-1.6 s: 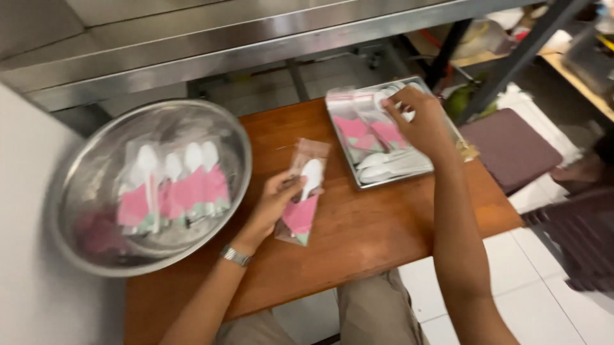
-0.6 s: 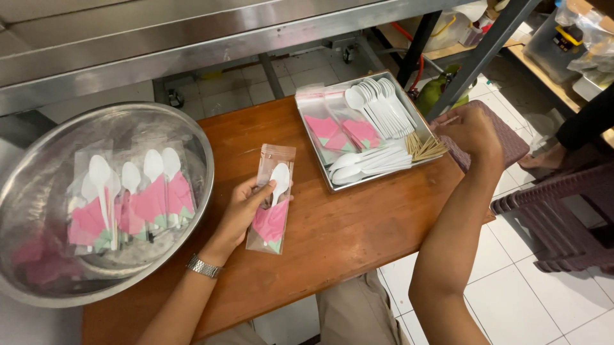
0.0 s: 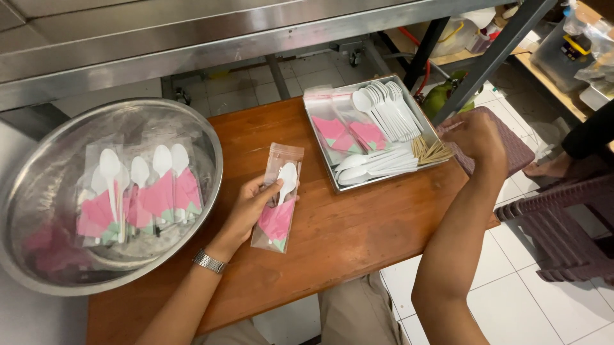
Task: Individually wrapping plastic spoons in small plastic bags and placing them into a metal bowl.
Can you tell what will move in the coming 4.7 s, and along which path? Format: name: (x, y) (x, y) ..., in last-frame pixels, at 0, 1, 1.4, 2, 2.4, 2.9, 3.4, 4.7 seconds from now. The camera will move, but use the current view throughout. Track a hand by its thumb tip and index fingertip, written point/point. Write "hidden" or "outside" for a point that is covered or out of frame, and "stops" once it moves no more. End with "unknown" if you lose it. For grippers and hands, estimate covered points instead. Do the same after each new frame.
clear bag with spoon and pink napkin: (278, 198) (278, 186) (287, 190) (286, 178) (291, 196) (282, 188) (288, 191) (286, 164)
wooden toothpick: (451, 127) (290, 139) (313, 155) (302, 156) (301, 196) hidden hidden hidden
left hand: (289, 179)/(293, 174) (281, 177)/(277, 168) (285, 186)/(283, 177) (280, 181)/(276, 178) (290, 185)/(291, 172) (285, 173)/(285, 164) (289, 178)/(289, 166) (282, 184)/(276, 159)
right hand: (444, 139)/(443, 128) (298, 126)/(297, 112) (324, 133)/(325, 123) (309, 147)/(311, 136) (304, 151)/(305, 136) (298, 156)/(293, 143) (298, 169)/(294, 153) (309, 146)/(309, 145)

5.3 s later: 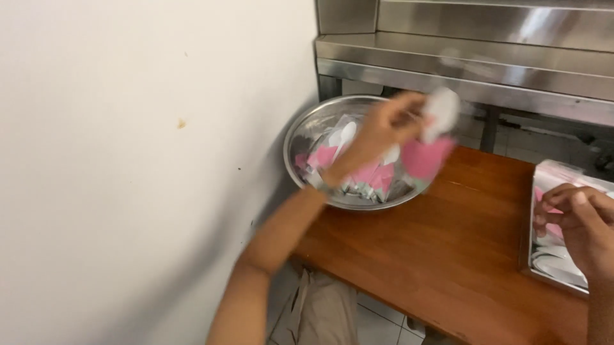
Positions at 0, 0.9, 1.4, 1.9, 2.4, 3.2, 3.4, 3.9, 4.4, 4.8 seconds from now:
clear bag with spoon and pink napkin: (434, 129) (373, 148) (352, 155) stops
clear bag with pink napkin: hidden hidden hidden (579, 220) (579, 226) (531, 196) (444, 196) (444, 229) stops
left hand: (432, 124)/(438, 106) (426, 121)/(426, 112) (458, 243)/(467, 238) (460, 239)/(467, 232) (459, 239)/(462, 236) (471, 216)/(476, 199) (452, 197)/(453, 189) (463, 210)/(472, 212) (472, 225)/(469, 218) (471, 222)/(470, 216)
right hand: (574, 197)/(552, 207) outside (566, 230)/(565, 216) (589, 227)/(602, 222) (604, 229)/(603, 233) (517, 200)/(515, 198) (438, 229)/(441, 222) outside outside outside

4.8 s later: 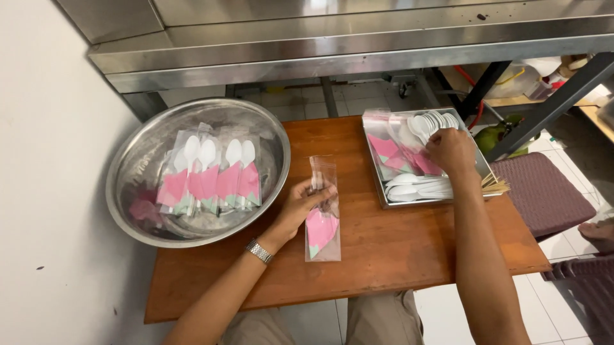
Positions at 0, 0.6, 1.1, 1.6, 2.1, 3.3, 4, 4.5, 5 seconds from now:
clear bag with pink napkin: (323, 210) (323, 211) (328, 216) (328, 213) (327, 219) (342, 202) stops
white plastic spoon: (424, 137) (398, 122) (382, 136) (353, 154) (351, 162) (364, 159) (357, 168) (353, 169) (347, 174)
left hand: (338, 189)/(336, 183) (336, 193)/(335, 191) (344, 199)/(341, 191) (344, 197)/(341, 187) (347, 199)/(343, 183) (341, 196)/(347, 175) (336, 191)/(342, 177) (338, 200)/(345, 176) (339, 199)/(344, 176)
right hand: (433, 147)/(431, 144) (413, 131)/(413, 129) (375, 148)/(371, 138) (353, 169)/(368, 123) (351, 176)/(361, 124) (385, 138)/(386, 138) (369, 145)/(372, 142) (364, 146)/(367, 146) (352, 156)/(357, 149)

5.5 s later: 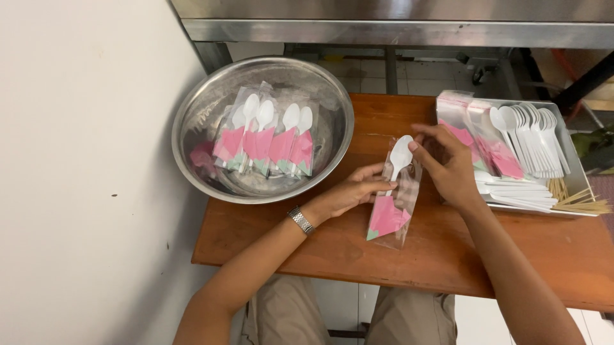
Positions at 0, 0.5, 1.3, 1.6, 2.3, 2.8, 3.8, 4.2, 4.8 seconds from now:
clear bag with pink napkin: (395, 194) (393, 190) (380, 193) (381, 193) (381, 190) (382, 203) (388, 171) (399, 171) (389, 199)
white plastic spoon: (397, 167) (390, 174) (376, 174) (378, 175) (378, 171) (386, 187) (385, 164) (397, 169) (390, 179)
wooden toothpick: hidden hidden hidden hidden hidden (438, 157) hidden hidden (394, 194)
left hand: (397, 185)/(404, 166) (396, 176)/(401, 159) (386, 173)/(388, 167) (386, 174)/(388, 166) (387, 172)/(391, 163) (400, 197)/(401, 174) (392, 161)/(392, 145) (397, 171)/(402, 157) (399, 160)/(406, 164)
right hand: (409, 147)/(411, 131) (408, 150)/(394, 146) (596, 163)/(604, 175) (569, 181)/(586, 185) outside (458, 141)/(465, 140) (428, 156)/(433, 130) (415, 168)/(417, 162) (447, 149)/(431, 158)

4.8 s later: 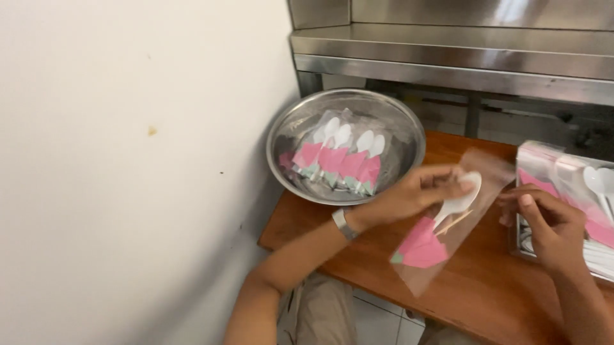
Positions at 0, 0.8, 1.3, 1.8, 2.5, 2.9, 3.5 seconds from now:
clear bag with pink napkin: (449, 218) (311, 143) stops
white plastic spoon: (453, 203) (319, 133) stops
clear bag with pink napkin: hidden hidden hidden (559, 193) (564, 196) (560, 194) (574, 191)
left hand: (465, 190)/(472, 197) (328, 119)/(318, 114) (397, 135)/(382, 131) (458, 228)/(444, 219) (456, 241)/(465, 226) (456, 239)/(464, 226) (468, 216)/(473, 212)
right hand: (521, 196)/(501, 202) (530, 191)/(510, 201) (592, 181)/(550, 188) (567, 205)/(571, 199) (565, 216)/(567, 207) (574, 217)/(574, 205) (569, 184)/(568, 181)

